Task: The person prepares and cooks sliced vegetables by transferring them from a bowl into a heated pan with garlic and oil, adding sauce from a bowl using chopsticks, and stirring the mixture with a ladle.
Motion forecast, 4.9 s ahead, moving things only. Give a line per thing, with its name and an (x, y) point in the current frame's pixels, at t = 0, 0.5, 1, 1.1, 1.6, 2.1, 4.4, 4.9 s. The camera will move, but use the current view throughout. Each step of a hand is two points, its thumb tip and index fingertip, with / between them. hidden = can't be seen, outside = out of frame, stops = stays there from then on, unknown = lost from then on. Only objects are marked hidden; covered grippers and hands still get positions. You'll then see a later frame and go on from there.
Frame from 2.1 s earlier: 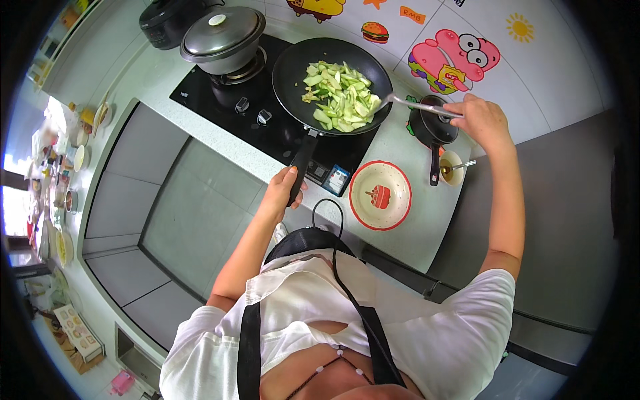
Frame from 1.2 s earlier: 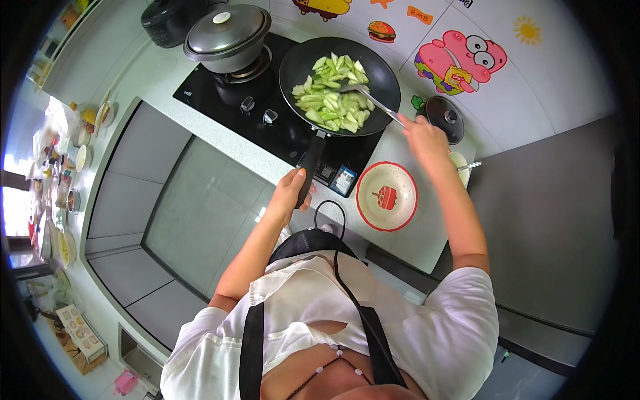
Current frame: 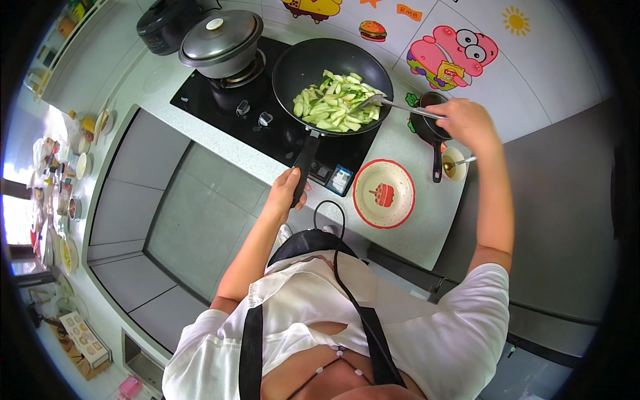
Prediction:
metal spatula ladle: (400, 106) (388, 98) (384, 78) (396, 81) (355, 94) (398, 81) (401, 106) (381, 82)
sliced green vegetables: (337, 102) (330, 95) (322, 84) (322, 84) (317, 91) (327, 99) (332, 97) (325, 91)
right hand: (443, 124)/(433, 109) (441, 110)/(431, 98) (420, 100)/(417, 91) (428, 96)/(427, 92) (380, 108)/(381, 103) (427, 97)/(428, 87) (444, 135)/(434, 120) (407, 113)/(404, 98)

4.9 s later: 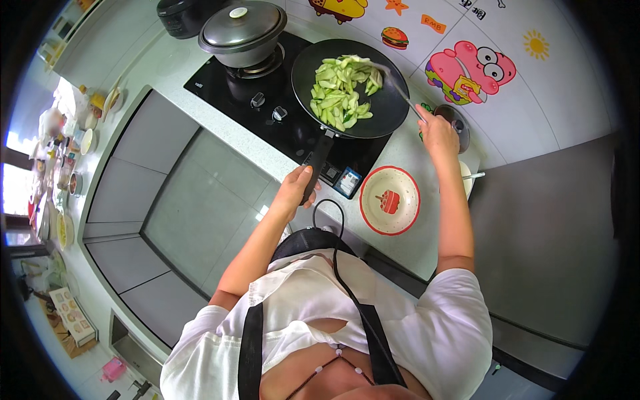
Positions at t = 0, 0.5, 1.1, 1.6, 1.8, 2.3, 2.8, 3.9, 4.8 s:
metal spatula ladle: (398, 89) (376, 109) (396, 108) (385, 113) (366, 132) (358, 137) hidden hidden hidden
white-handled metal spoon: hidden hidden hidden hidden hidden hidden hidden (76, 182) (60, 171)
left hand: (309, 166)/(316, 176) (309, 165)/(316, 176) (308, 165)/(316, 174) (307, 166)/(314, 175) (305, 167)/(311, 175) (234, 163)/(246, 164) (125, 185)/(132, 180) (61, 204)/(63, 202) (67, 180)/(64, 175)
right hand: (421, 123)/(419, 108) (408, 142)/(398, 125) (421, 138)/(415, 122) (398, 148)/(398, 130) (372, 180)/(376, 155) (362, 169)/(376, 157) (155, 125)/(163, 128) (76, 179)/(78, 174) (61, 166)/(63, 164)

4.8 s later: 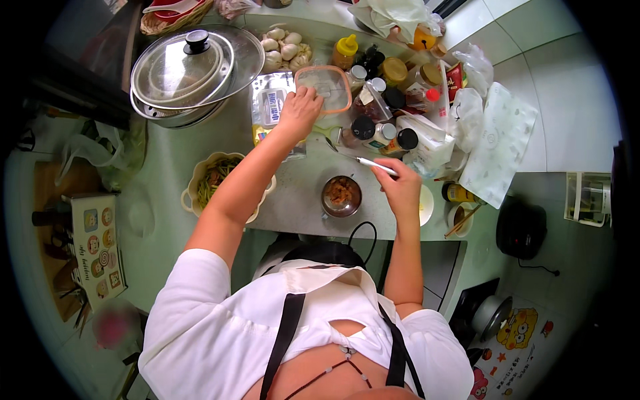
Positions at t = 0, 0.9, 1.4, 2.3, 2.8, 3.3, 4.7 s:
white-handled metal spoon: (360, 160) (321, 82) (331, 77) (341, 76) (344, 86) (380, 124) (484, 248)
orange-rimmed seasoning box lid: (323, 90) (333, 56) (333, 57) (332, 57) (333, 57) (333, 65) (324, 89)
left hand: (309, 113)/(316, 102) (316, 56)/(315, 49) (316, 55)/(317, 50) (317, 56)/(316, 51) (317, 56)/(317, 49) (313, 70)/(312, 63) (414, 191)/(417, 187)
right hand: (376, 167)/(378, 163) (325, 91)/(324, 82) (330, 77)/(330, 75) (339, 73)/(340, 74) (348, 84)/(348, 83) (398, 132)/(393, 127) (471, 253)/(475, 249)

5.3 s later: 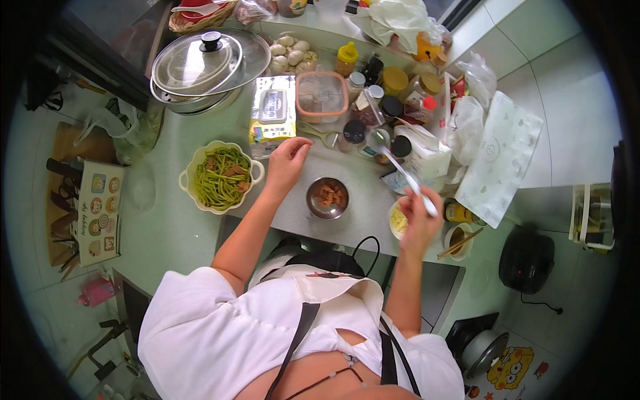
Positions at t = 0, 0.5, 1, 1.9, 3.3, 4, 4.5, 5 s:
white-handled metal spoon: (405, 174) (322, 97) (326, 101) hidden (326, 107) (326, 107) (326, 107) hidden
white sauce bowl: (458, 241) (458, 241) (458, 241) (458, 241) (444, 256) (428, 288) (427, 340) (413, 393)
pair of wooden chopsticks: (460, 243) (460, 243) (460, 243) (465, 243) (479, 277) (447, 335) (436, 380) outside
left hand: (310, 148)/(312, 145) (283, 151)/(286, 149) (311, 158)/(314, 157) (429, 238)/(425, 233) (440, 237)/(440, 240) (425, 273)/(429, 268) (430, 330)/(433, 324) (416, 391)/(419, 384)
right hand: (423, 196)/(423, 188) (320, 116)/(328, 105) (331, 130)/(331, 115) (445, 249)/(446, 244) (486, 271)/(481, 268) (450, 334)/(450, 328) (445, 381)/(443, 376) outside

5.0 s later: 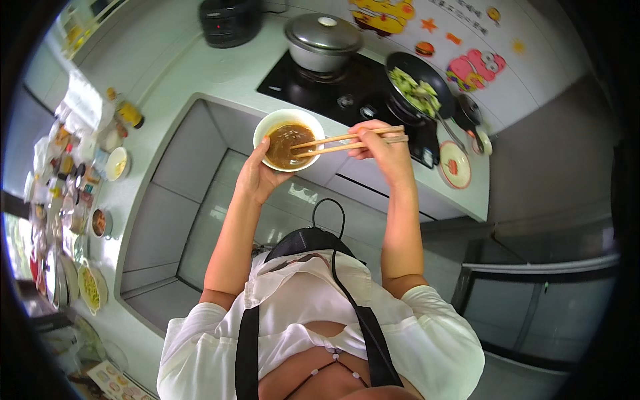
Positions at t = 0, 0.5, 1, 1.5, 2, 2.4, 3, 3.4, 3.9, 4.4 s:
white sauce bowl: (289, 140) (384, 134) (407, 84) (401, 72) (401, 72) (413, 67) (434, 60) (428, 63) (433, 65) (422, 65)
pair of wooden chopsticks: (350, 141) (435, 148) (450, 97) (440, 78) (436, 79) (449, 80) (457, 88) (461, 81) (465, 73) (458, 91)
left hand: (267, 138)/(279, 134) (373, 129)/(372, 127) (401, 71)/(397, 79) (402, 62)/(390, 67) (410, 66)/(386, 66) (423, 69)/(402, 54) (439, 71)/(434, 47) (433, 60)/(422, 47) (433, 57)/(424, 50) (429, 67)/(413, 48)
right hand: (362, 128)/(353, 128) (453, 141)/(444, 138) (466, 91)/(459, 89) (455, 77)/(448, 76) (446, 75)/(440, 75) (462, 78)/(456, 76) (472, 86)/(466, 84) (481, 86)/(473, 83) (483, 78)/(476, 75) (473, 90)/(466, 88)

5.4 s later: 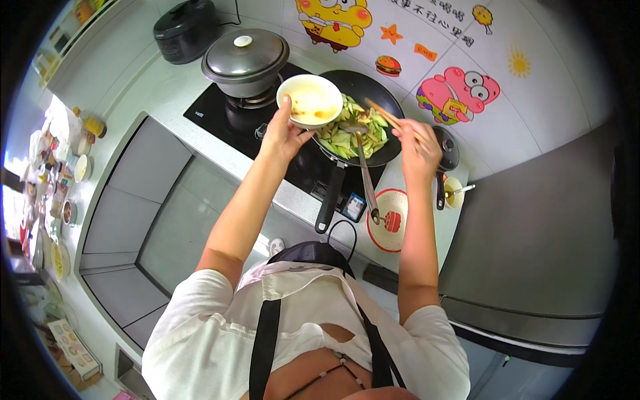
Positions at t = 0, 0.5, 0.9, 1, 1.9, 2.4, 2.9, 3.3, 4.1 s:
white sauce bowl: (309, 101) (171, 167) (123, 340) (130, 356) outside outside outside stops
pair of wooden chopsticks: (396, 125) (231, 145) (106, 306) (104, 326) (123, 382) (123, 388) (123, 393) (123, 397) outside
left hand: (285, 96)/(297, 99) (146, 194)/(173, 172) (126, 355)/(128, 341) (134, 369)/(134, 355) outside outside outside outside outside
right hand: (406, 127)/(403, 125) (290, 153)/(275, 148) (101, 283)/(104, 290) (93, 303)/(99, 310) outside outside outside outside outside

